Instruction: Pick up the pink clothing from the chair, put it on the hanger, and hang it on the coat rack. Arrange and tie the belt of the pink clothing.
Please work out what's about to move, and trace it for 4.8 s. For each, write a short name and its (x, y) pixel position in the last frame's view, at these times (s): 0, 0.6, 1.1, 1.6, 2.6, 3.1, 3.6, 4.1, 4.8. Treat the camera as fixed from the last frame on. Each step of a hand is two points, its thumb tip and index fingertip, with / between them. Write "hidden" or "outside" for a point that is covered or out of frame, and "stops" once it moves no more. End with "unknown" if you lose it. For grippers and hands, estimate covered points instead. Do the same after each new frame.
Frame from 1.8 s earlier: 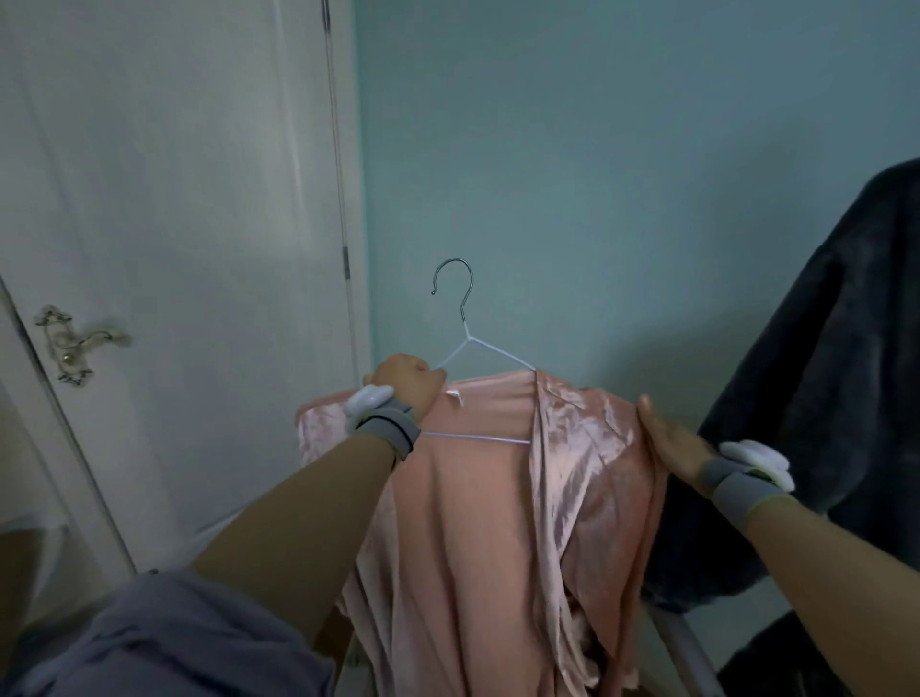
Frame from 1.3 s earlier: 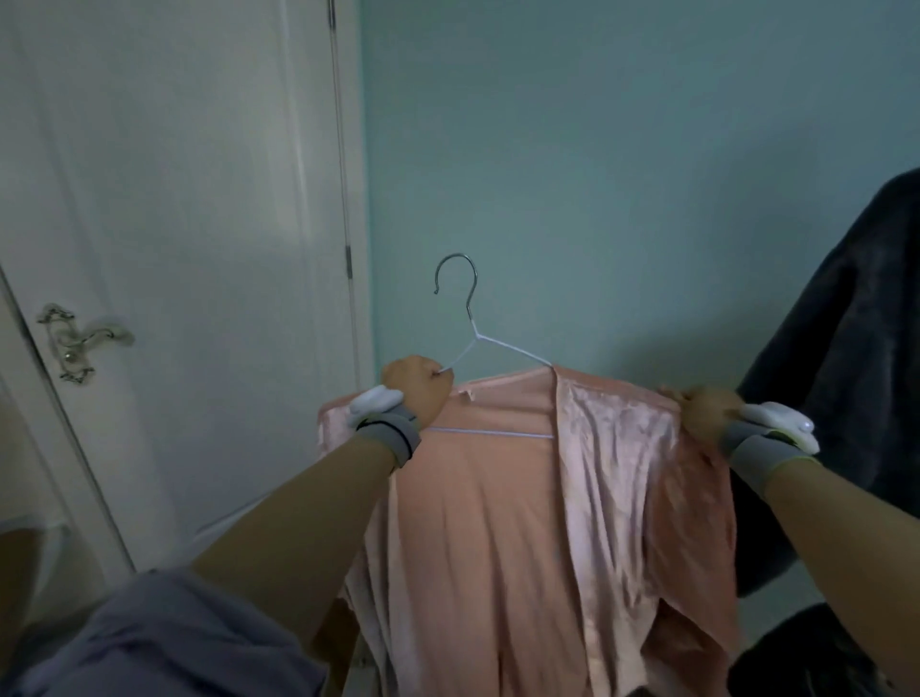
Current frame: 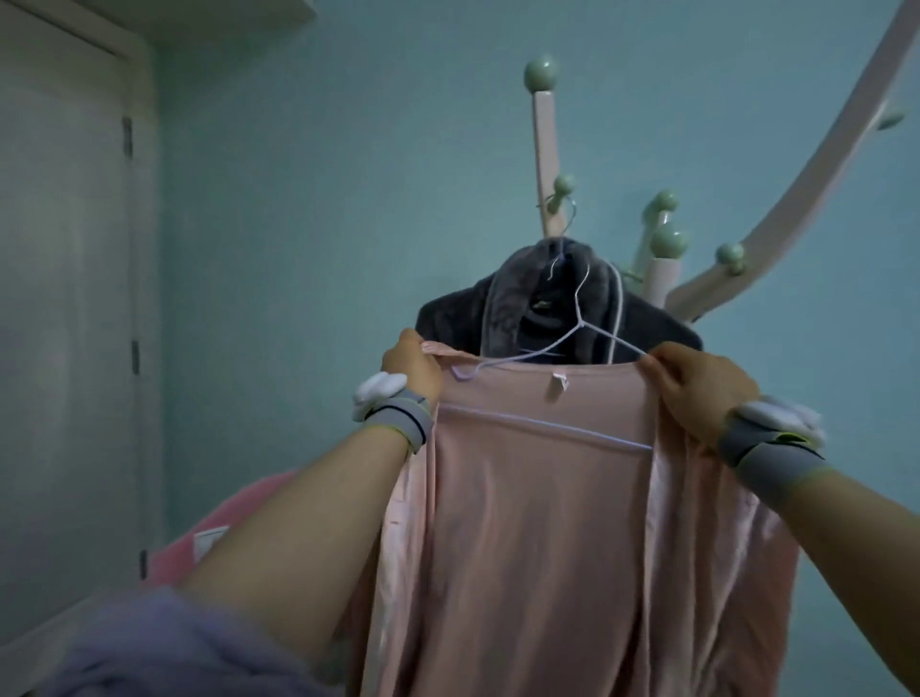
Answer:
pink velvet robe: (568, 532) (688, 541) (720, 489) (726, 497) (682, 561) (664, 566) (693, 573) (718, 584) (722, 583)
white wire hanger: (572, 371) (672, 374) (756, 356) (730, 373) (722, 371) stops
left hand: (416, 348)/(420, 349) (588, 398)/(572, 409) (626, 325)/(617, 336) (609, 367)/(598, 376) (522, 566)/(519, 564) (502, 566)/(488, 568) outside outside outside
right hand: (641, 351)/(643, 360) (753, 344)/(752, 355) (844, 335)/(835, 350) (788, 357)/(789, 372) (622, 531)/(645, 523) (626, 643)/(616, 656) (652, 604)/(639, 610) (709, 647)/(719, 684) (710, 662)/(721, 686)

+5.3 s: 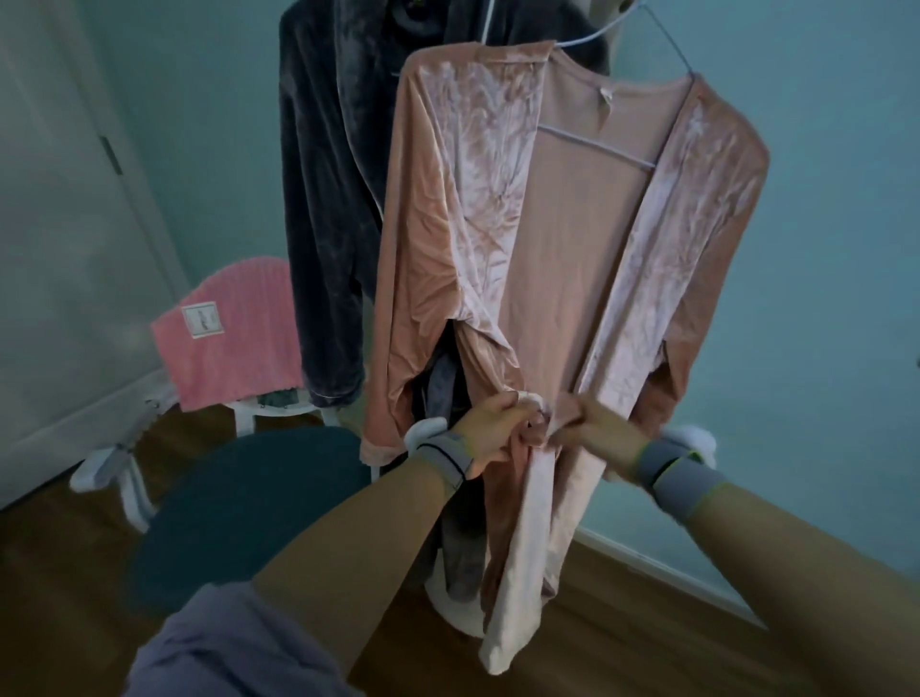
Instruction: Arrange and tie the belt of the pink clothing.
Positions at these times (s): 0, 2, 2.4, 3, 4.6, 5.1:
pink velvet robe: (553, 309) (595, 307) (597, 320) (584, 332) (566, 297) (558, 316)
pink fabric belt: (535, 417) (521, 386) (595, 406) (651, 450) (622, 403) (597, 475)
left hand: (536, 403)/(548, 408) (390, 407)/(403, 417) (473, 369)/(485, 374) (504, 424)/(507, 419) (594, 392)/(579, 381) (621, 390)/(596, 400)
right hand: (530, 451)/(547, 427) (675, 359)/(635, 348) (650, 388)/(638, 397) (656, 334)/(673, 363) (581, 341)/(587, 364) (570, 480)/(571, 492)

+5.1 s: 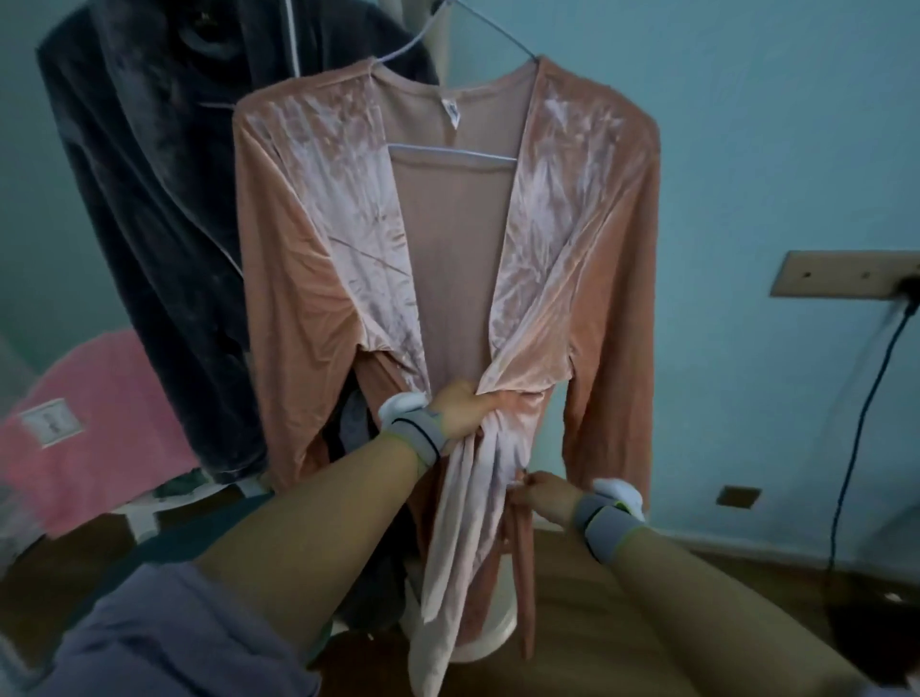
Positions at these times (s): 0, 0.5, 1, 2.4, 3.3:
pink velvet robe: (453, 331) (451, 321) (448, 332) (475, 340) (468, 332)
pink fabric belt: (517, 503) (547, 462) (601, 403) (487, 487) (480, 451)
left hand: (528, 395)/(509, 408) (487, 413)/(469, 421) (415, 418)/(407, 427) (443, 466)/(459, 481) (385, 322)/(395, 330)
right hand: (506, 494)/(510, 504) (547, 447)/(551, 451) (608, 404)/(620, 417) (471, 454)/(501, 494) (547, 301)/(547, 318)

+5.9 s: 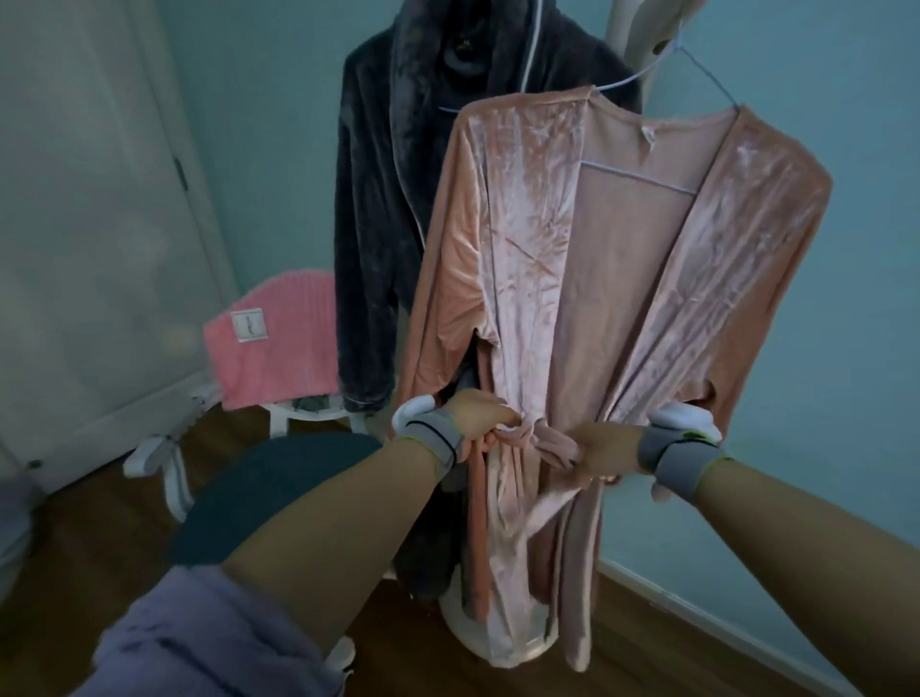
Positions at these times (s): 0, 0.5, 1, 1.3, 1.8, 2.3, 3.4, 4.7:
pink velvet robe: (582, 345) (596, 344) (585, 325) (591, 322) (598, 314) (590, 314) (594, 313) (606, 327)
pink fabric belt: (535, 435) (557, 409) (562, 434) (577, 423) (593, 439) (579, 458) (577, 443) (599, 437)
left hand: (513, 420)/(500, 419) (536, 410)/(525, 407) (551, 423)/(537, 414) (567, 426)/(554, 425) (520, 456)/(512, 462) (558, 473)/(509, 454) (517, 437)/(502, 463) (583, 433)/(576, 456)
right hand: (563, 489)/(579, 480) (631, 426)/(614, 411) (618, 476)/(603, 476) (590, 430)/(590, 444) (685, 434)/(673, 444) (616, 468)/(607, 477) (668, 451)/(671, 459) (655, 434)/(645, 442)

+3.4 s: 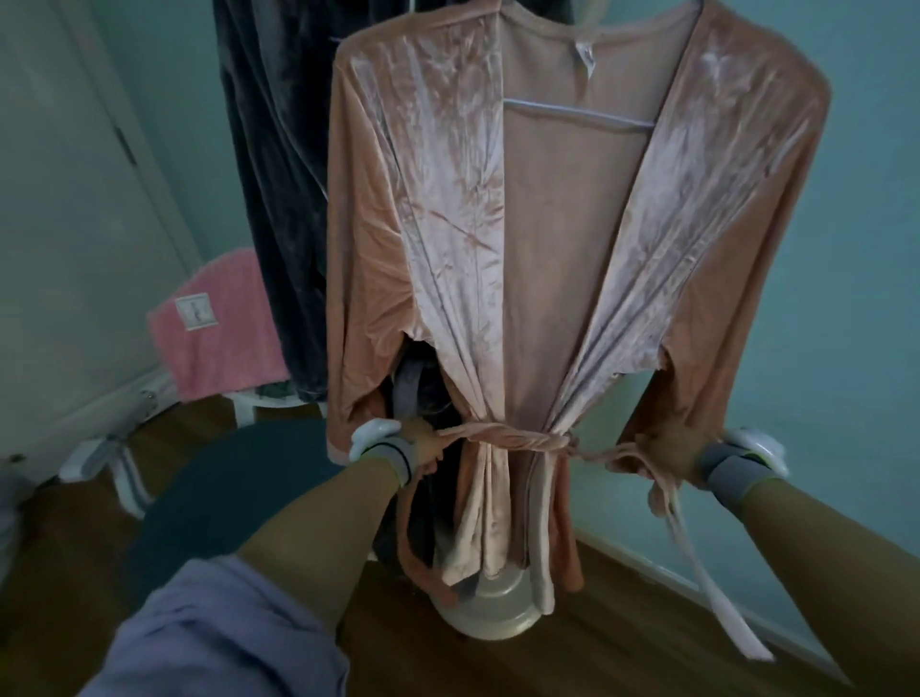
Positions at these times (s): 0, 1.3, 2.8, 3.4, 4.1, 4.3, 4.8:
pink velvet robe: (543, 287) (553, 305) (558, 297) (569, 304) (562, 301) (565, 302) (557, 305)
pink fabric belt: (525, 438) (545, 434) (554, 398) (576, 407) (566, 406) (569, 406) (563, 428)
left hand: (455, 435)/(436, 465) (523, 432)/(513, 459) (541, 391)/(557, 389) (575, 402)/(576, 395) (550, 384)/(543, 400) (543, 394)/(542, 409) (539, 404)/(551, 420)
right hand: (628, 446)/(634, 453) (612, 427)/(600, 437) (564, 409)/(577, 429) (572, 401)/(558, 416) (574, 399)/(579, 413) (583, 399)/(588, 411) (581, 437)/(594, 446)

